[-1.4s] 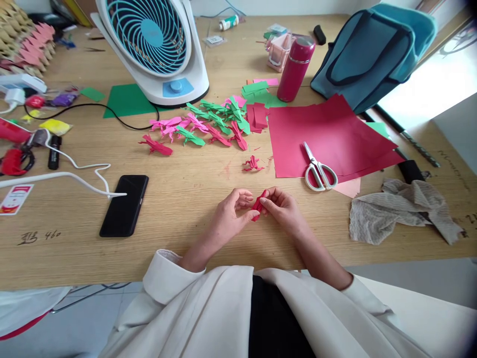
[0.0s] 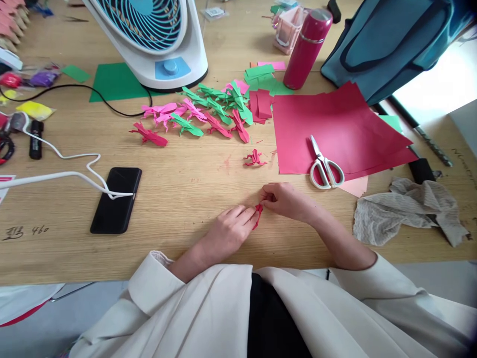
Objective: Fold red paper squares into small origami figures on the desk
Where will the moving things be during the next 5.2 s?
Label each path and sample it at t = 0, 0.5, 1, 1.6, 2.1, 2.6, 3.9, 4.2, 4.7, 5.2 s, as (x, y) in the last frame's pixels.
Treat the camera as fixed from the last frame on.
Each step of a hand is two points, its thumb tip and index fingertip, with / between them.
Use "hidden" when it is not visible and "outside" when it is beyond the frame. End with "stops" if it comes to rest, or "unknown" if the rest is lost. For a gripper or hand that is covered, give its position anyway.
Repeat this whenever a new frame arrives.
right hand: (268, 203)/(266, 206) (267, 203)/(270, 205) (262, 206)/(268, 205) (266, 206)/(268, 209) (262, 208)/(266, 209) (264, 210)/(266, 214) (269, 217)/(263, 217) (273, 219)/(261, 219) (275, 221)/(268, 223) (276, 223)/(265, 220)

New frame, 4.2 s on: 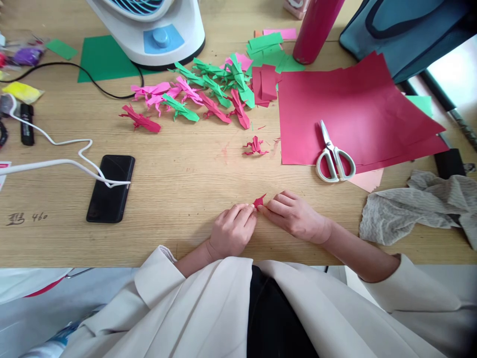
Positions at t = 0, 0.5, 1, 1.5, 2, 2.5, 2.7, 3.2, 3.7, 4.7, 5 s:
left hand: (253, 216)/(257, 214) (252, 218)/(261, 209) (254, 214)/(261, 208) (255, 218)/(260, 208) (259, 218)/(259, 213) (249, 224)/(260, 214) (252, 221)/(262, 209) (253, 220)/(263, 210) (252, 222)/(262, 213) (258, 198)/(255, 195) (258, 200)/(255, 197)
right hand: (271, 214)/(259, 213) (273, 216)/(267, 217) (274, 217)/(264, 214) (285, 221)/(269, 212) (271, 223)/(256, 210) (276, 218)/(260, 213) (277, 215)/(262, 211) (270, 212)/(263, 208) (274, 218)/(260, 209) stops

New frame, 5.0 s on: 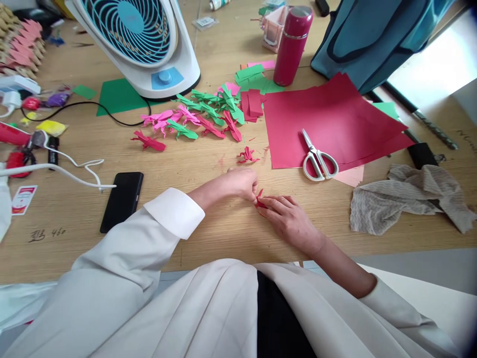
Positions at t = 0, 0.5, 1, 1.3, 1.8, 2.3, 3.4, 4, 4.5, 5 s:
left hand: (253, 202)/(251, 199) (252, 200)/(250, 199) (256, 202)/(254, 202) (254, 201)/(253, 204) (252, 204)/(252, 208) (248, 209)/(257, 206) (245, 214)/(254, 206) (239, 216)/(248, 207) (248, 204)/(247, 206) (253, 196)/(251, 199)
right hand: (267, 215)/(256, 209) (266, 215)/(256, 210) (266, 213)/(257, 210) (266, 214)/(257, 210) (267, 214)/(257, 211) (266, 214)/(257, 211) (267, 214)/(255, 209) (266, 214)/(256, 209) (266, 215)/(256, 211) (264, 202)/(268, 199)

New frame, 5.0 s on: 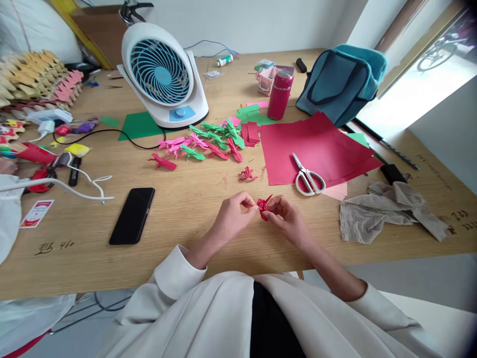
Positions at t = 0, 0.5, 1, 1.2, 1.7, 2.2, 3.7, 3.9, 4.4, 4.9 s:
small red origami figure: (263, 207) (253, 193) (246, 191) (247, 191) (246, 193) (246, 194) (243, 194) (243, 194) (244, 201) (243, 201)
left hand: (254, 207)/(253, 210) (252, 193)/(250, 193) (245, 191)/(243, 197) (243, 190)/(242, 199) (242, 187)/(238, 199) (247, 193)/(243, 198) (248, 192)/(245, 196) (247, 191)/(244, 196) (250, 193)/(248, 200) (249, 192)/(247, 198)
right hand: (264, 212)/(267, 210) (250, 196)/(253, 196) (244, 195)/(248, 197) (245, 195)/(249, 199) (245, 195)/(249, 199) (243, 198)/(248, 200) (243, 198)/(245, 202) (242, 199)/(245, 201) (251, 192)/(248, 190) (250, 192)/(250, 192)

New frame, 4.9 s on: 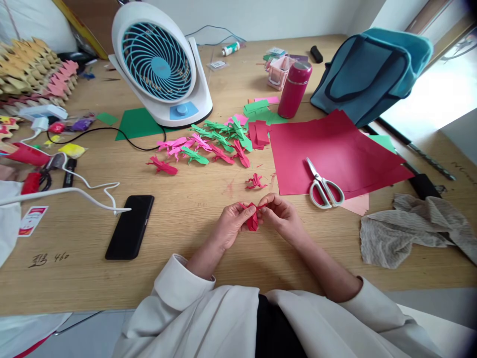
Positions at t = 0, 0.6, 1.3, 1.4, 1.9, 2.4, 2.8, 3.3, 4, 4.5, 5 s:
left hand: (260, 208)/(257, 213) (260, 210)/(258, 211) (261, 212)/(258, 213) (260, 211)/(258, 212) (257, 212)/(260, 209) (260, 217)/(260, 215) stops
right hand: (261, 208)/(261, 207) (260, 210)/(259, 210) (262, 211)/(262, 211) (262, 211)/(263, 210) (267, 206)/(260, 213) (262, 212)/(264, 217) (261, 213)/(263, 216) (262, 216)/(264, 218) stops

